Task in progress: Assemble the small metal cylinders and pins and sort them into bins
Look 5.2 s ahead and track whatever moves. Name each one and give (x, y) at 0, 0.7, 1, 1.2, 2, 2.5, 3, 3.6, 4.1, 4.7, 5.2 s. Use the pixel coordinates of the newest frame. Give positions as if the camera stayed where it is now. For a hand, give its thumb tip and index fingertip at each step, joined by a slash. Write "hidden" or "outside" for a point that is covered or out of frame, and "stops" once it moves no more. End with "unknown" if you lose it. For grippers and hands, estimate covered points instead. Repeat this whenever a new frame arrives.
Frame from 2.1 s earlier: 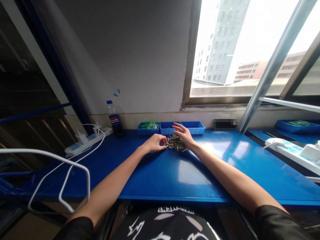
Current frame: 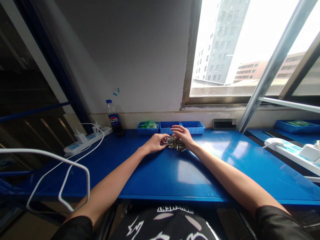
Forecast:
small metal pin: (166, 142) (166, 134) (167, 135) (167, 135) hidden hidden hidden hidden hidden hidden hidden
small metal pin: hidden hidden hidden hidden hidden (167, 141) (167, 134) hidden hidden hidden hidden
small metal pin: hidden hidden hidden hidden hidden hidden hidden hidden (166, 141) (166, 137) (168, 135)
left hand: (167, 146)/(171, 139) (166, 134)/(163, 124) (168, 137)/(165, 126) (168, 136)/(165, 128) (165, 144)/(168, 141) (165, 143)/(168, 142) (167, 135)/(167, 132) (167, 141)/(168, 137) (167, 141)/(167, 142) (167, 137)/(166, 138) (169, 136)/(166, 133)
right hand: (173, 131)/(172, 127) (170, 133)/(167, 131) (169, 135)/(166, 133) (169, 134)/(168, 133) (174, 132)/(173, 127) (174, 131)/(173, 128) (171, 133)/(169, 132) (171, 132)/(171, 130) (173, 129)/(172, 126) (174, 129)/(173, 127) (170, 133)/(168, 134)

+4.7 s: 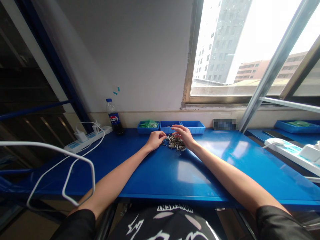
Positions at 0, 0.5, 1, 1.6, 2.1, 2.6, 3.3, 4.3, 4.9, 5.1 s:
small metal pin: hidden hidden hidden (163, 140) (170, 135) hidden hidden hidden hidden hidden
small metal pin: hidden hidden hidden hidden hidden hidden (166, 138) (175, 132) hidden hidden
left hand: (167, 137)/(167, 138) (170, 135)/(166, 133) (169, 144)/(165, 142) (163, 143)/(163, 141) (172, 136)/(169, 133) (171, 136)/(171, 133) (158, 141)/(164, 139) (175, 133)/(177, 129) (164, 139)/(169, 138) (163, 139)/(169, 136)
right hand: (174, 128)/(173, 127) (170, 133)/(168, 133) (173, 130)/(172, 124) (174, 130)/(172, 127) (173, 134)/(172, 134) (180, 129)/(180, 129) (186, 128)/(184, 128) (179, 131)/(178, 130) (185, 128)/(183, 127) (185, 128)/(183, 127)

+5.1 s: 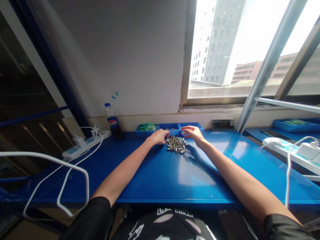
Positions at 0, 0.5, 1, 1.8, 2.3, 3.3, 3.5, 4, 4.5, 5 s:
small metal pin: (166, 140) (173, 135) hidden hidden hidden hidden hidden hidden hidden hidden
small metal pin: hidden hidden hidden hidden hidden hidden hidden (167, 137) (174, 131) hidden
left hand: (162, 142)/(168, 139) (172, 135)/(175, 129) (173, 134)/(174, 133) (162, 140)/(169, 137) (160, 141)/(167, 140) (170, 141)/(171, 137) (166, 142)/(170, 141) (166, 138)/(169, 136) (175, 132)/(173, 129) (171, 139)/(172, 134)

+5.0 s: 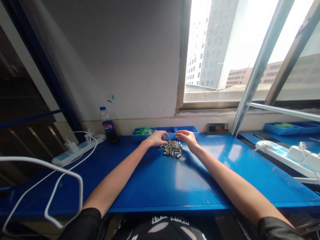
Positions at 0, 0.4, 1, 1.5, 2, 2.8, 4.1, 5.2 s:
small metal pin: hidden (165, 145) (170, 138) hidden hidden hidden hidden hidden
small metal pin: hidden hidden hidden hidden (163, 144) (168, 138) hidden hidden
left hand: (167, 144)/(169, 138) (162, 146)/(167, 142) (171, 140)/(172, 136) (161, 146)/(163, 143) (160, 146)/(162, 146) (167, 139)/(169, 134) (162, 146)/(165, 144) (162, 146)/(163, 146)
right hand: (177, 134)/(176, 133) (179, 135)/(178, 131) (170, 137)/(169, 136) (170, 136)/(170, 129) (172, 136)/(171, 132) (171, 138)/(170, 136) (179, 133)/(178, 130) (179, 135)/(176, 134)

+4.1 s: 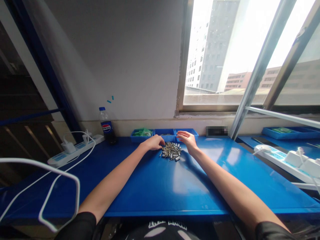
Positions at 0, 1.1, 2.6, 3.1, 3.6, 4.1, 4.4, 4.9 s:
small metal pin: hidden hidden (162, 149) (164, 142) (168, 139) hidden hidden hidden
left hand: (161, 148)/(164, 146) (161, 148)/(162, 148) (158, 152)/(163, 148) (161, 143)/(165, 141) (168, 141)/(166, 139) (163, 144)/(165, 141) (159, 150)/(163, 149) (160, 149)/(163, 148)
right hand: (178, 135)/(178, 133) (178, 138)/(175, 136) (176, 139)/(174, 138) (175, 140)/(173, 139) (172, 139)/(171, 138) (178, 136)/(178, 132) (179, 137)/(177, 133) (178, 138)/(177, 135)

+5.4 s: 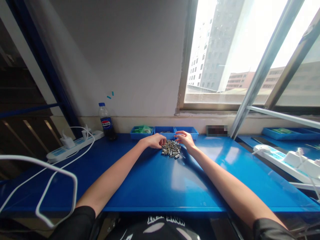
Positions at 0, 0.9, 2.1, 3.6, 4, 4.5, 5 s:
small metal pin: (163, 145) (163, 136) hidden hidden hidden hidden hidden
small metal pin: hidden hidden (162, 146) (169, 137) hidden hidden hidden
small metal pin: hidden hidden hidden hidden (162, 146) (165, 138) (168, 138)
left hand: (159, 148)/(164, 147) (162, 137)/(164, 137) (161, 149)/(163, 147) (170, 139)/(170, 135) (160, 149)/(162, 147) (165, 140)/(164, 138) (169, 139)/(168, 137)
right hand: (177, 137)/(176, 134) (174, 138)/(172, 137) (180, 132)/(180, 129) (171, 137)/(170, 137) (179, 132)/(178, 130) (177, 134)/(175, 133) (171, 137)/(170, 137)

